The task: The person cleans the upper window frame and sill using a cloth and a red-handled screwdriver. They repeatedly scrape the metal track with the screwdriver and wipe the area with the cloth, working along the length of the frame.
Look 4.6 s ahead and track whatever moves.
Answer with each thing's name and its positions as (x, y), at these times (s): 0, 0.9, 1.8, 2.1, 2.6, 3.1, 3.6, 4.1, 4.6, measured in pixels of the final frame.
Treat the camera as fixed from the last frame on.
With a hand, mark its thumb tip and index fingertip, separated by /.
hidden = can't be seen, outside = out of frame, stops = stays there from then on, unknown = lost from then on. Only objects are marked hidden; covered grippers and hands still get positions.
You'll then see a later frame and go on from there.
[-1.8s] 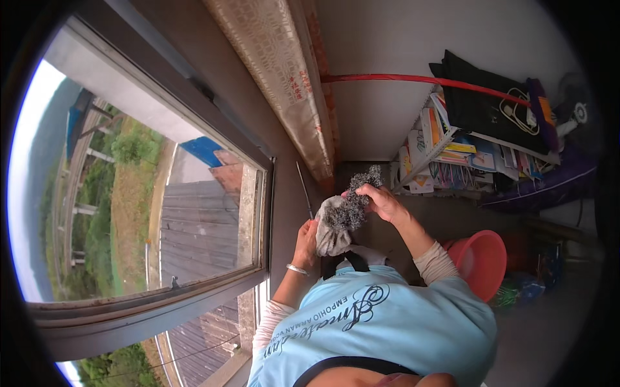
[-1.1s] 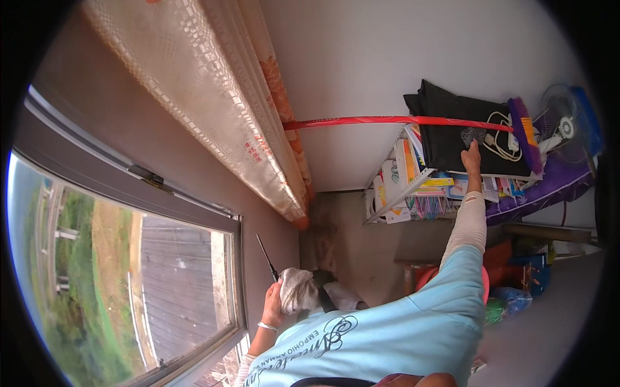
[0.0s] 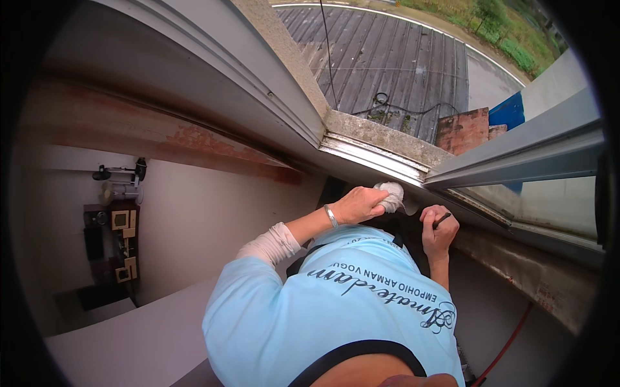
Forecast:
dirty white cloth: (390, 196) (354, 184) (388, 169) (382, 166) (381, 166) (379, 165) (378, 164) (379, 166) (383, 163)
red-handled screwdriver: (441, 221) (390, 191) (416, 244) (416, 233) (400, 204) (404, 201) (396, 201) (395, 189) (397, 208)
left hand: (377, 208)/(384, 199) (370, 198)/(384, 176) (401, 180)/(402, 166) (396, 177)/(401, 166) (392, 176)/(402, 166) (393, 175)/(406, 159) (393, 178)/(404, 161) (390, 181)/(399, 165) (394, 173)/(404, 164)
right hand: (429, 214)/(427, 223) (386, 179)/(392, 186) (415, 238)/(415, 244) (417, 219)/(409, 228) (408, 191)/(404, 195) (413, 186)/(417, 192) (401, 188)/(406, 195) (402, 178)/(407, 180) (404, 193)/(407, 199)

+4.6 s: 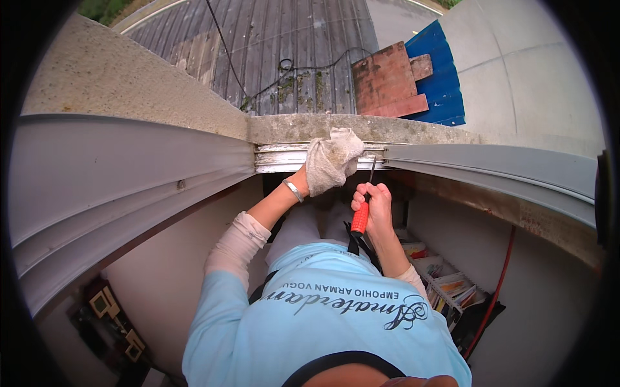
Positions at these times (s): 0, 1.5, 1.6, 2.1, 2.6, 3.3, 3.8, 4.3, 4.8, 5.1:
dirty white cloth: (332, 160) (307, 144) (310, 148) (312, 133) (271, 131) (340, 151) (325, 151) (353, 151) (330, 149) (354, 147)
red-handled screwdriver: (365, 201) (388, 217) (384, 214) (365, 161) (374, 181) (399, 226) (395, 230) (395, 240) (391, 232) (390, 229)
left hand: (349, 166)/(357, 153) (324, 147)/(333, 133) (326, 156)/(336, 134) (326, 166)/(324, 110) (291, 126)/(285, 110) (366, 167)/(376, 150) (340, 169)/(349, 158) (365, 166)/(373, 155) (336, 165)/(349, 148) (358, 164)/(372, 151)
right hand: (367, 183)/(372, 188) (384, 199)/(385, 211) (377, 197)/(379, 210) (343, 161)/(350, 149) (360, 177)/(362, 184) (391, 220)/(389, 226) (387, 226)/(385, 233) (387, 235)/(385, 240) (383, 229)/(381, 235) (382, 228)/(380, 232)

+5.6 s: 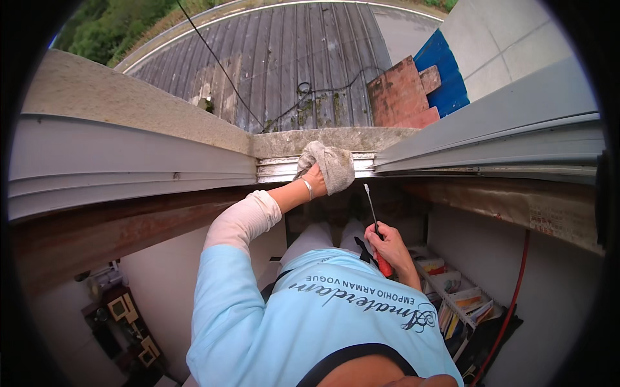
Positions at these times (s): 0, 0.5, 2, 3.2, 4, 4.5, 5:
dirty white cloth: (330, 164) (325, 165) (321, 153) (306, 153) (319, 152) (324, 159) (275, 157)
red-handled screwdriver: (378, 235) (378, 234) (352, 204) (329, 181) (321, 158) (323, 129) (300, 152)
left hand: (342, 177)/(349, 163) (338, 175)/(342, 162) (356, 172)/(370, 166) (327, 183)/(328, 175) (346, 171)/(344, 158) (336, 172)/(336, 169) (297, 174)/(297, 171)
right hand: (368, 234)/(368, 240) (370, 233)/(368, 238) (352, 192)/(349, 195) (316, 186)/(326, 183) (316, 158)/(322, 158) (314, 133)/(322, 129) (291, 156)/(301, 156)

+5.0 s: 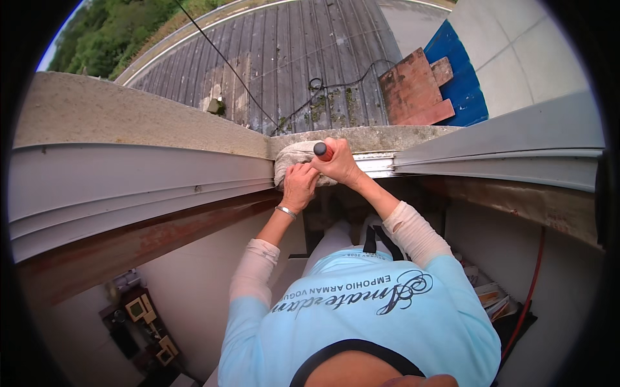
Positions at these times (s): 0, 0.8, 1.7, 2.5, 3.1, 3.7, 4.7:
dirty white cloth: (295, 158) (303, 157) (313, 162) (289, 168) (309, 153) (323, 180) (306, 166)
red-handled screwdriver: (323, 153) (324, 175) (361, 178) (306, 173) (344, 165) (336, 172) (340, 179)
left hand: (318, 175)/(319, 171) (315, 182)/(312, 177) (334, 176)/(337, 169) (299, 178)/(280, 179) (333, 174)/(325, 160) (328, 203)/(329, 190) (326, 190)/(327, 176)
right hand: (313, 158)/(323, 157) (312, 177)/(319, 175) (372, 188)/(376, 191) (310, 179)/(318, 182) (337, 149)/(338, 162) (344, 177)/(348, 176) (335, 164)/(339, 178)

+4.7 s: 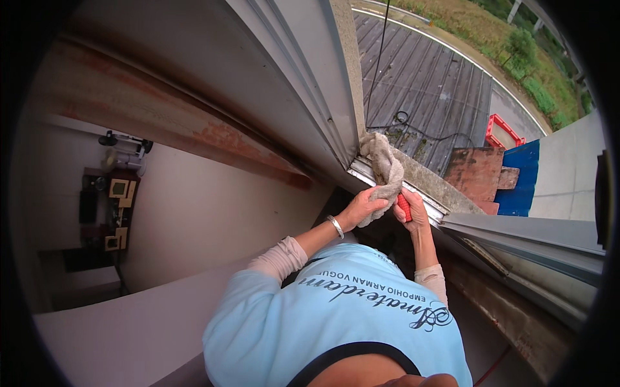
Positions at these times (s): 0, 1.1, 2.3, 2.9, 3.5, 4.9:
dirty white cloth: (384, 172) (372, 180) (378, 178) (386, 182) (384, 183) (389, 189)
red-handled screwdriver: (401, 201) hidden (389, 190) hidden hidden hidden
left hand: (388, 201)/(392, 192) (365, 202)/(365, 193) (371, 209)/(373, 201) (383, 211)/(383, 201) (380, 224)/(384, 213) (386, 219)/(383, 202)
right hand: (405, 187)/(400, 200) (374, 198)/(375, 207) (383, 197)/(388, 202) (393, 191)/(392, 202) (393, 203)/(395, 202) (400, 197)/(402, 198)

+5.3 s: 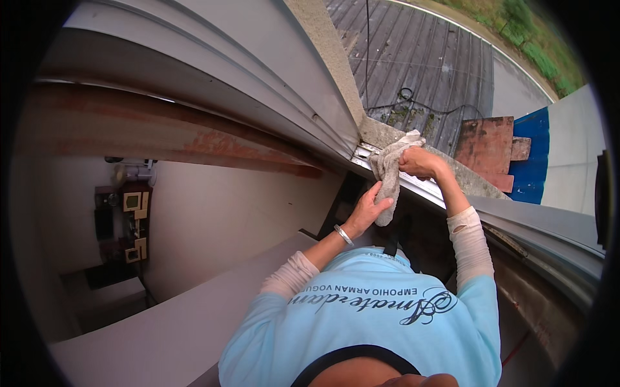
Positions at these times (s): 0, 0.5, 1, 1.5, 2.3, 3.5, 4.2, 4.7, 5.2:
dirty white cloth: (388, 169) (389, 169) (390, 171) (391, 169) (401, 169) (403, 173) (387, 169) (402, 171) (390, 169)
left hand: (391, 200)/(386, 184) (390, 203)/(388, 188) (389, 205)/(389, 192) (387, 205)/(387, 192) (397, 202)/(398, 188) (399, 217)/(400, 204) (385, 209)/(377, 191) (398, 212)/(398, 195) (388, 208)/(385, 189)
right hand: (400, 166)/(413, 171) (394, 176)/(404, 188) (397, 180)/(401, 193) (396, 177)/(400, 192) (403, 176)/(402, 180) (413, 184)/(421, 191) (394, 182)/(401, 193) (403, 178)/(406, 195) (393, 181)/(395, 189)

